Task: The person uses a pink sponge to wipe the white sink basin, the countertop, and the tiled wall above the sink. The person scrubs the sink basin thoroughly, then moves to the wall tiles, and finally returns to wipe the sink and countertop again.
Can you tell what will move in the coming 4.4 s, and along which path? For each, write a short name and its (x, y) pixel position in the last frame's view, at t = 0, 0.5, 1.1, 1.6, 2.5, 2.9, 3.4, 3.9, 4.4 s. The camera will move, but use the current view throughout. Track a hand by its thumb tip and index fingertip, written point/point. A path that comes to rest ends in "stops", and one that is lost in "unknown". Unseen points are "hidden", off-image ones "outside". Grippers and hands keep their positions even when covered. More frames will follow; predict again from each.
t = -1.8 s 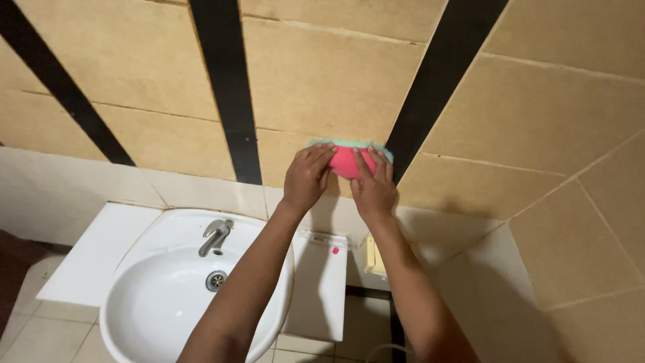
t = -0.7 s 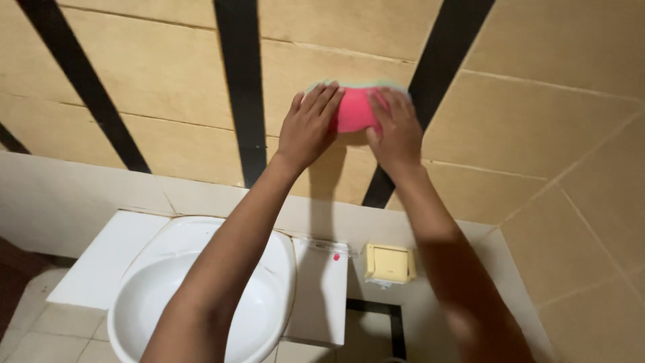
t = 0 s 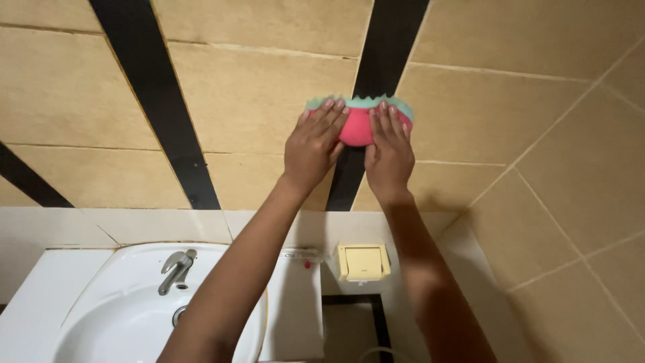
pink and green sponge: (358, 122) (331, 185) (313, 235) (321, 240) (387, 116) (384, 122) (374, 124) (424, 126) (423, 125)
left hand: (341, 144)/(349, 111) (317, 200)/(322, 177) (296, 248)/(304, 228) (305, 250)/(311, 230) (363, 129)/(375, 100) (361, 131)/(374, 103) (351, 135)/(362, 108) (400, 139)/(415, 111) (409, 139)/(420, 111)
right hand: (376, 144)/(372, 110) (347, 199)/(342, 176) (326, 244)/(322, 227) (332, 253)/(332, 230) (408, 144)/(404, 100) (406, 148)/(402, 103) (389, 149)/(386, 111) (434, 148)/(440, 112) (428, 142)/(434, 112)

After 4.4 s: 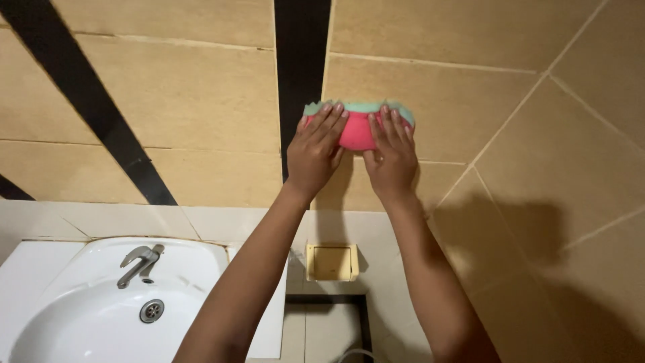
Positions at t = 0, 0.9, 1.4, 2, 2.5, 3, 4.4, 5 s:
pink and green sponge: (358, 127) (338, 194) (381, 190) (419, 125) (390, 183) (286, 261) (245, 326) outside
left hand: (342, 141)/(347, 112) (323, 207)/(328, 185) (359, 201)/(367, 177) (397, 141)/(410, 115) (374, 192)/(384, 174) (267, 272)/(275, 249) (213, 352)/(210, 327) (210, 357)/(209, 333)
right hand: (370, 146)/(372, 114) (350, 208)/(348, 183) (395, 204)/(402, 175) (432, 144)/(436, 110) (395, 198)/(405, 175) (301, 276)/(300, 252) (247, 345)/(243, 308) outside/(238, 356)

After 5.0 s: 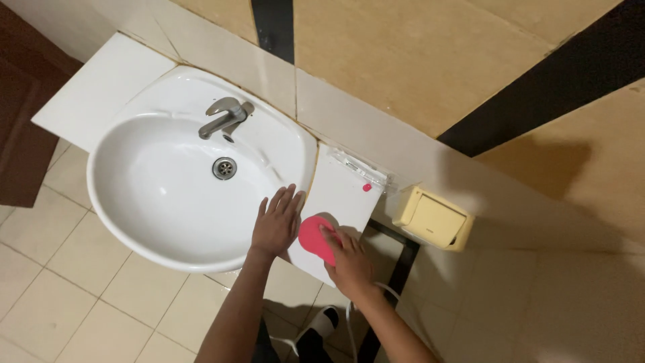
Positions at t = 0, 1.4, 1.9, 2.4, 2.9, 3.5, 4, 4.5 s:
pink and green sponge: (326, 242) (325, 238) (342, 185) (326, 228) (335, 208) (326, 237) (320, 213) (327, 196)
right hand: (327, 262)/(323, 226) (325, 257)/(322, 220) (335, 203)/(336, 169) (325, 247)/(323, 210) (330, 226)/(334, 191) (326, 256)/(318, 222) (318, 230)/(322, 195) (323, 212)/(324, 178)

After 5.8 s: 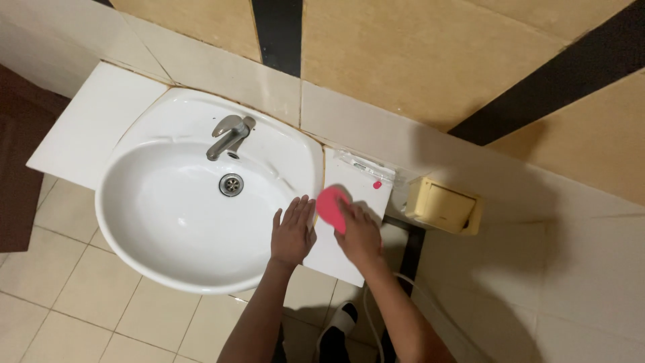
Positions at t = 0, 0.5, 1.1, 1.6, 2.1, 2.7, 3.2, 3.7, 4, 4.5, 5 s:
pink and green sponge: (340, 214) (341, 211) (337, 199) (341, 235) (337, 247) (345, 220) (332, 240) (330, 214) (319, 193) (308, 180) (333, 214)
left hand: (311, 228)/(311, 200) (310, 230)/(309, 202) (308, 225)/(309, 198) (309, 225)/(306, 199) (307, 223)/(306, 199) (308, 226)/(307, 200) (302, 214)/(299, 190) (296, 217)/(286, 196) (295, 218)/(286, 195) (294, 216)/(286, 195) (294, 219)/(280, 197)
right hand: (339, 232)/(340, 197) (338, 230)/(340, 196) (332, 214)/(336, 180) (342, 253)/(334, 218) (339, 264)/(331, 228) (344, 239)/(337, 205) (333, 255)/(326, 222) (331, 228)/(325, 197) (320, 207)/(314, 174) (307, 192)/(304, 162) (325, 230)/(329, 194)

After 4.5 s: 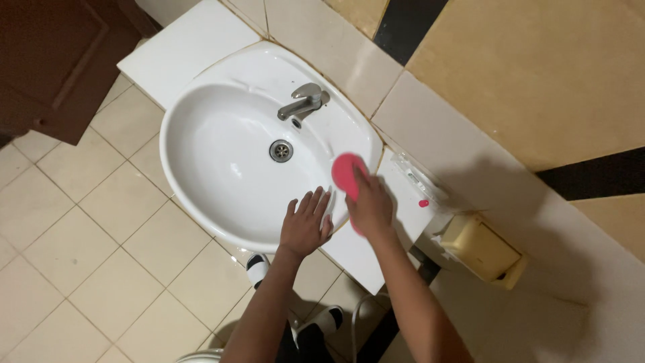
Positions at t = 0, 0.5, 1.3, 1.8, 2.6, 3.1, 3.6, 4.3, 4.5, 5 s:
pink and green sponge: (355, 185) (369, 229) (353, 153) (359, 219) (376, 216) (373, 246) (357, 190) (332, 149) (341, 181) (360, 178)
left hand: (327, 216)/(326, 191) (326, 219)/(320, 192) (324, 219)/(322, 192) (321, 220)/(319, 193) (318, 221)/(316, 197) (319, 221)/(316, 199) (319, 223)/(316, 197) stops
right hand: (348, 196)/(357, 164) (354, 242)/(372, 208) (344, 165)/(350, 137) (351, 232)/(358, 200) (367, 231)/(375, 200) (366, 266)/(369, 232) (348, 202)/(355, 170) (328, 158)/(328, 131) (339, 194)/(339, 165) (352, 185)/(361, 156)

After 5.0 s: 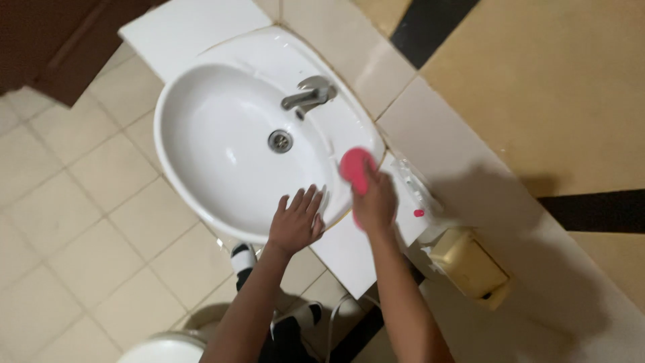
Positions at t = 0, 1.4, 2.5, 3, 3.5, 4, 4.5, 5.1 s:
pink and green sponge: (362, 179) (379, 229) (359, 235) (385, 216) (359, 157) (354, 163) (368, 202) (364, 145)
right hand: (353, 186)/(366, 157) (371, 240)/(381, 208) (353, 249)/(361, 218) (373, 231)/(388, 199) (351, 168)/(356, 139) (354, 169)/(352, 157) (352, 211)/(366, 182) (353, 146)/(356, 121)

